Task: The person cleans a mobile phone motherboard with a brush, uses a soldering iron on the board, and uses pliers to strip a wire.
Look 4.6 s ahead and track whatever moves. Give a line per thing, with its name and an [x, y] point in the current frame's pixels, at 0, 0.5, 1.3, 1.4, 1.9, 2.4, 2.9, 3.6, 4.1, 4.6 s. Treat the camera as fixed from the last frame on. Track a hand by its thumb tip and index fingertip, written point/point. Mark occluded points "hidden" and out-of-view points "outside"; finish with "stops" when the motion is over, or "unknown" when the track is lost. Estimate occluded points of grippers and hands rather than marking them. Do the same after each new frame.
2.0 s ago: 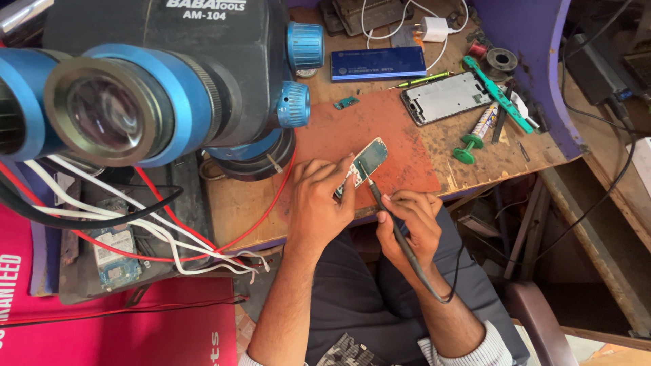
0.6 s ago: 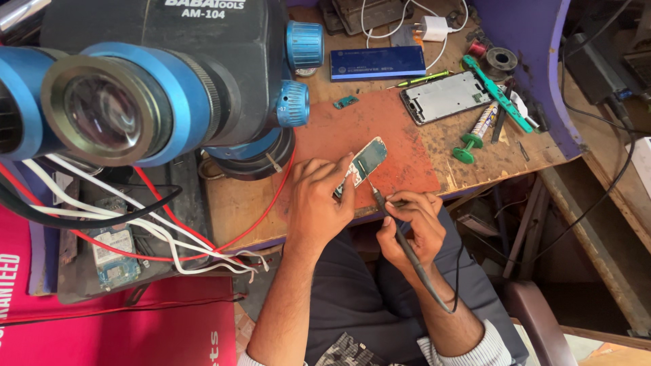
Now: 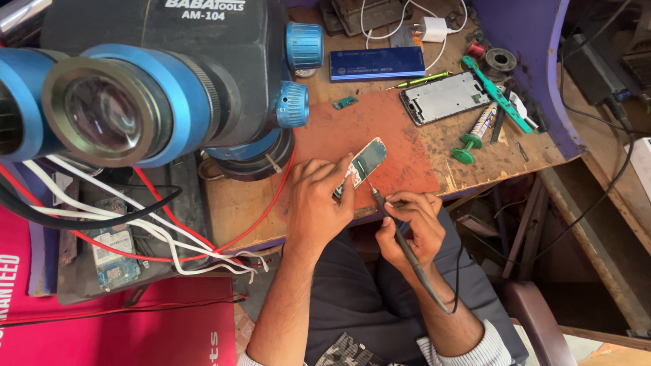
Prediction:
grey soldering iron: [405, 245] [405, 245] [403, 242] [402, 240] [401, 238] [399, 235] [441, 223] [563, 210] [508, 238] [487, 239]
right hand: [387, 213]/[389, 208] [388, 213]/[390, 207] [386, 212]/[388, 205] [384, 210]/[387, 203] [379, 208]/[385, 199] [380, 208]/[386, 197] [427, 193]/[437, 181] [538, 181]/[544, 178] [471, 224]/[470, 212] [453, 226]/[449, 218]

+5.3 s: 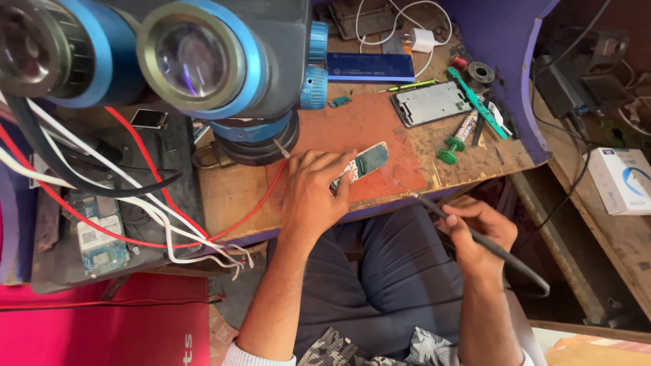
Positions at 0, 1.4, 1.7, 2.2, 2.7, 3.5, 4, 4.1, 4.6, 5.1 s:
grey soldering iron: [476, 236] [460, 238] [447, 244] [463, 238] [464, 245] [448, 245] [437, 241] [438, 243] [444, 240] [419, 234]
right hand: [451, 214]/[449, 212] [433, 217]/[435, 209] [425, 231]/[421, 220] [441, 218]/[441, 213] [440, 228]/[441, 222] [423, 230]/[422, 220] [420, 232]/[414, 220] [422, 233]/[414, 220] [420, 221]/[420, 208] [394, 218]/[395, 203]

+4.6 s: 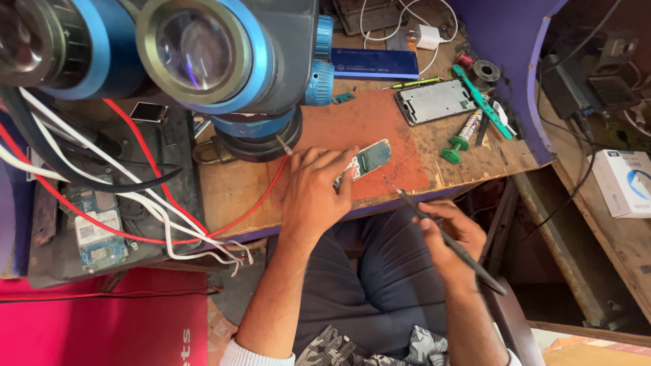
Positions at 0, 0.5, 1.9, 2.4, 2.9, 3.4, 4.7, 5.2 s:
grey soldering iron: [447, 239] [420, 232] [418, 237] [443, 245] [448, 246] [638, 160] outside outside
right hand: [422, 219]/[423, 206] [396, 216]/[397, 202] [393, 223]/[395, 206] [419, 221]/[422, 209] [424, 223]/[424, 213] [628, 140]/[629, 130] outside/[649, 29] [596, 73]/[585, 75]

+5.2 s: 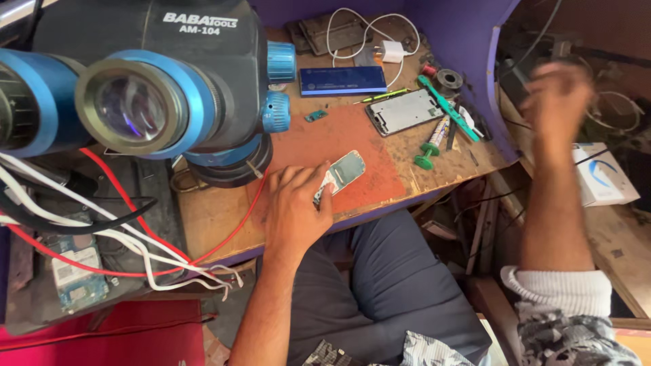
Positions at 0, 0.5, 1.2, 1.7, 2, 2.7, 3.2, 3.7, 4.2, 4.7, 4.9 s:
green toothbrush: [450, 108] [457, 92] [362, 197] [359, 194] [367, 213] [364, 204] [366, 206] [366, 206] [362, 199] [356, 196] [366, 203]
right hand: [550, 73]/[541, 74] [461, 107]/[467, 100] [378, 228]/[358, 192] [375, 224]/[356, 188] [385, 240]/[365, 206] [384, 233]/[365, 199] [386, 237]/[368, 204] [385, 237]/[367, 204] [385, 228]/[363, 193] [375, 220]/[355, 188] [390, 233]/[365, 198]

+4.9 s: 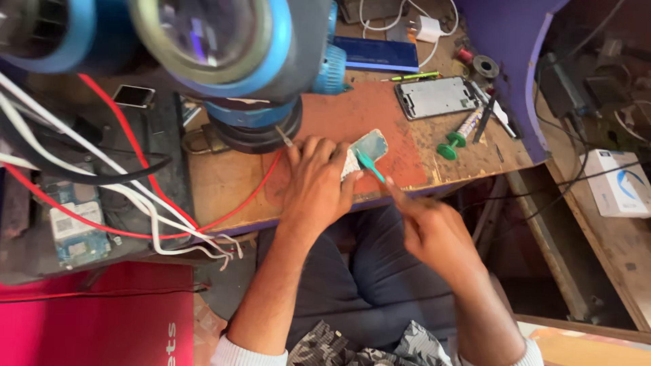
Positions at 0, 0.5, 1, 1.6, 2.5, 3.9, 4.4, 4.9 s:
green toothbrush: [393, 189] [385, 183] [385, 183] [383, 177] [382, 183] [390, 200] [384, 188] [390, 202]
right hand: [410, 222]/[389, 183] [396, 210]/[380, 171] [407, 217]/[387, 179] [401, 211]/[382, 173] [399, 218]/[384, 179] [403, 231]/[385, 185] [397, 220]/[383, 177] [407, 235]/[387, 190]

